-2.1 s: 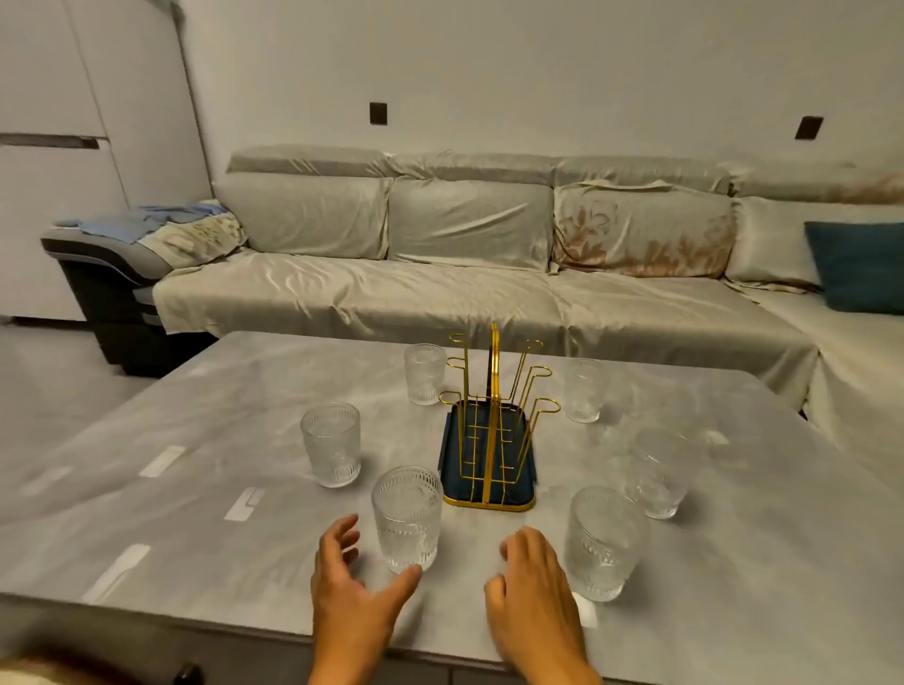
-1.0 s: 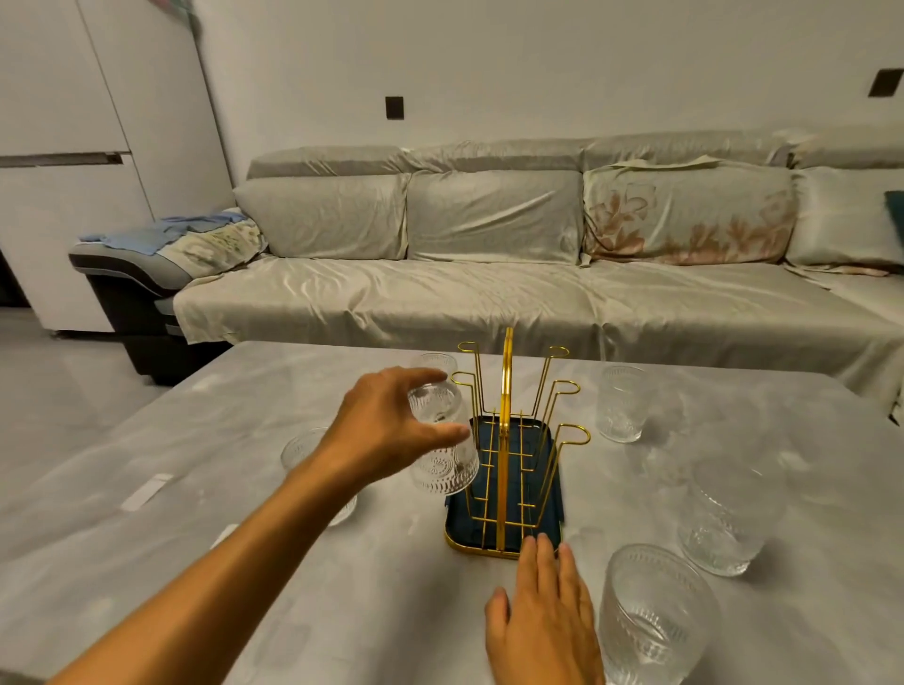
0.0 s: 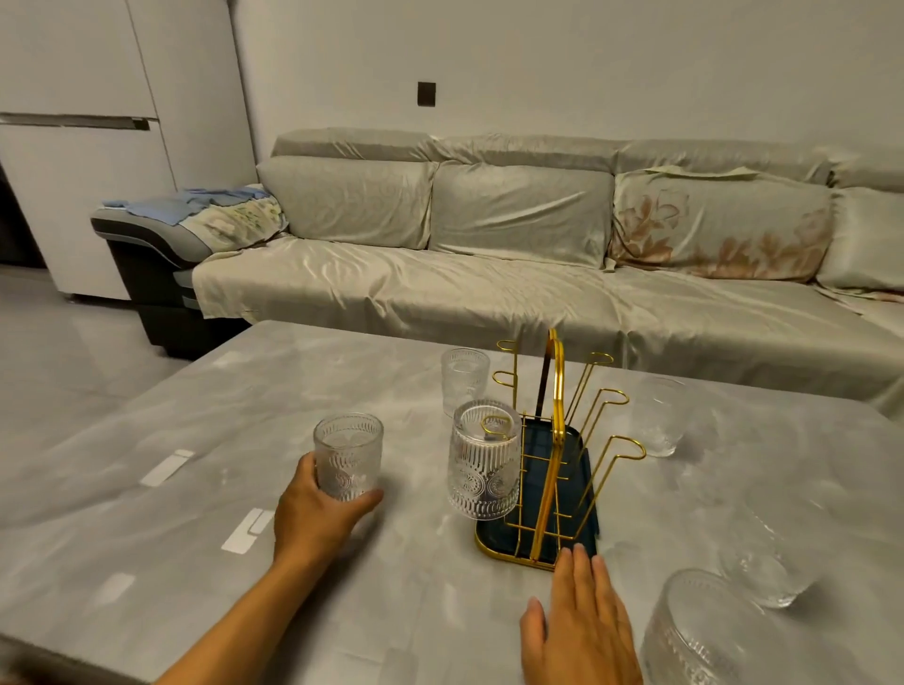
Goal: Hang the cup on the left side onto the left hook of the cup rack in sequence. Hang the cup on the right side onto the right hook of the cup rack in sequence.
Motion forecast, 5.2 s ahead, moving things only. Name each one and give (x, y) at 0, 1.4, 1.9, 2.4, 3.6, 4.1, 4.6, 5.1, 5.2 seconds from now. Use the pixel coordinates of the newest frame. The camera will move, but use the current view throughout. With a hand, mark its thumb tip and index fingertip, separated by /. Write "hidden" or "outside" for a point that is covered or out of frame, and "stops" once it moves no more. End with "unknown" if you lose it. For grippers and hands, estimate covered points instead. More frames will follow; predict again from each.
clear ribbed glass cup: (349, 458) (493, 393) stops
clear ribbed glass cup: (465, 379) hidden hidden (445, 294) (498, 355) stops
clear ribbed glass cup: (710, 636) (710, 636) (710, 636) (710, 636) (710, 636) (710, 636) (700, 600) (690, 389) (660, 409)
left hand: (386, 488)/(335, 454) (493, 348)/(470, 331) unknown
right hand: (524, 579)/(567, 527) (545, 574)/(555, 574) (760, 506)/(781, 480) (543, 559)/(581, 540) (534, 588)/(573, 538) outside (664, 636)/(736, 554) (698, 320)/(719, 316) (641, 370)/(672, 347)

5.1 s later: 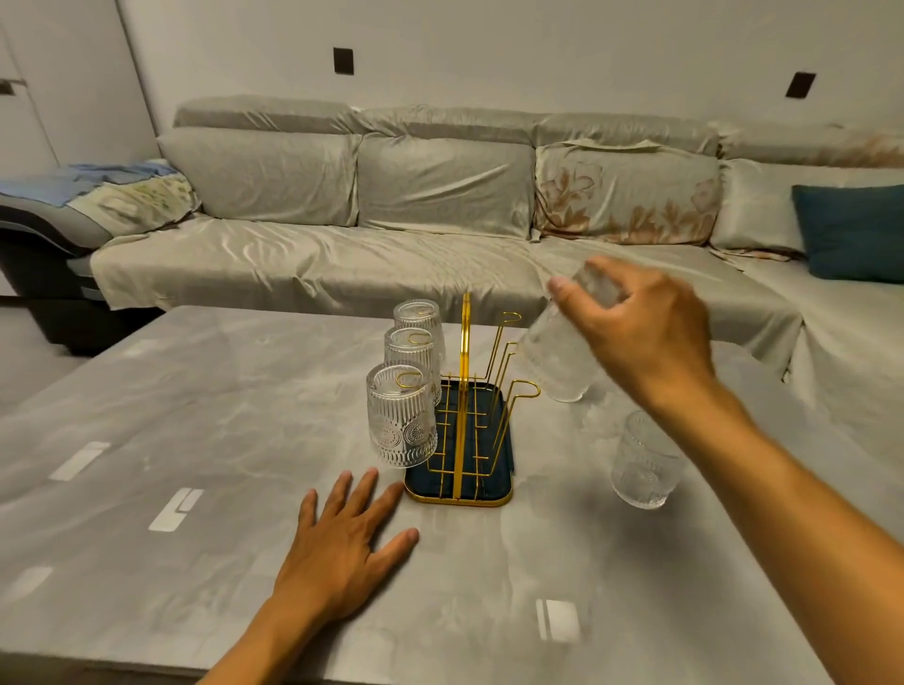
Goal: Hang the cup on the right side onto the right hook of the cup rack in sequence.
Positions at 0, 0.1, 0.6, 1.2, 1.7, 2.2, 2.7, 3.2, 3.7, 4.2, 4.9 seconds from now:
clear ribbed glass cup: (568, 332) (549, 353) (520, 425) stops
clear ribbed glass cup: (651, 460) (651, 460) (651, 460) (653, 458) (642, 292) (522, 339) (517, 369) stops
clear ribbed glass cup: (571, 384) (571, 384) (571, 384) (571, 384) (571, 384) (571, 384) (571, 384) (571, 384) (569, 375) (603, 303) (510, 318)
left hand: (411, 529)/(400, 472) (411, 527)/(400, 472) (412, 529)/(400, 472) (408, 522)/(397, 470) (405, 515)/(382, 461) (404, 515)/(383, 461) (401, 507)/(381, 460) (399, 502)/(376, 454) (401, 502)/(385, 455) (396, 501)/(357, 458) (396, 498)/(356, 452)
right hand: (559, 269)/(584, 266) (524, 317)/(554, 298) (492, 397)/(528, 368) (614, 483)/(675, 454) (623, 293)/(681, 264) (496, 327)/(516, 286) (493, 369)/(504, 334) (567, 391)/(612, 367) (540, 381)/(572, 371) (588, 309)/(623, 299) (495, 319)/(516, 286)

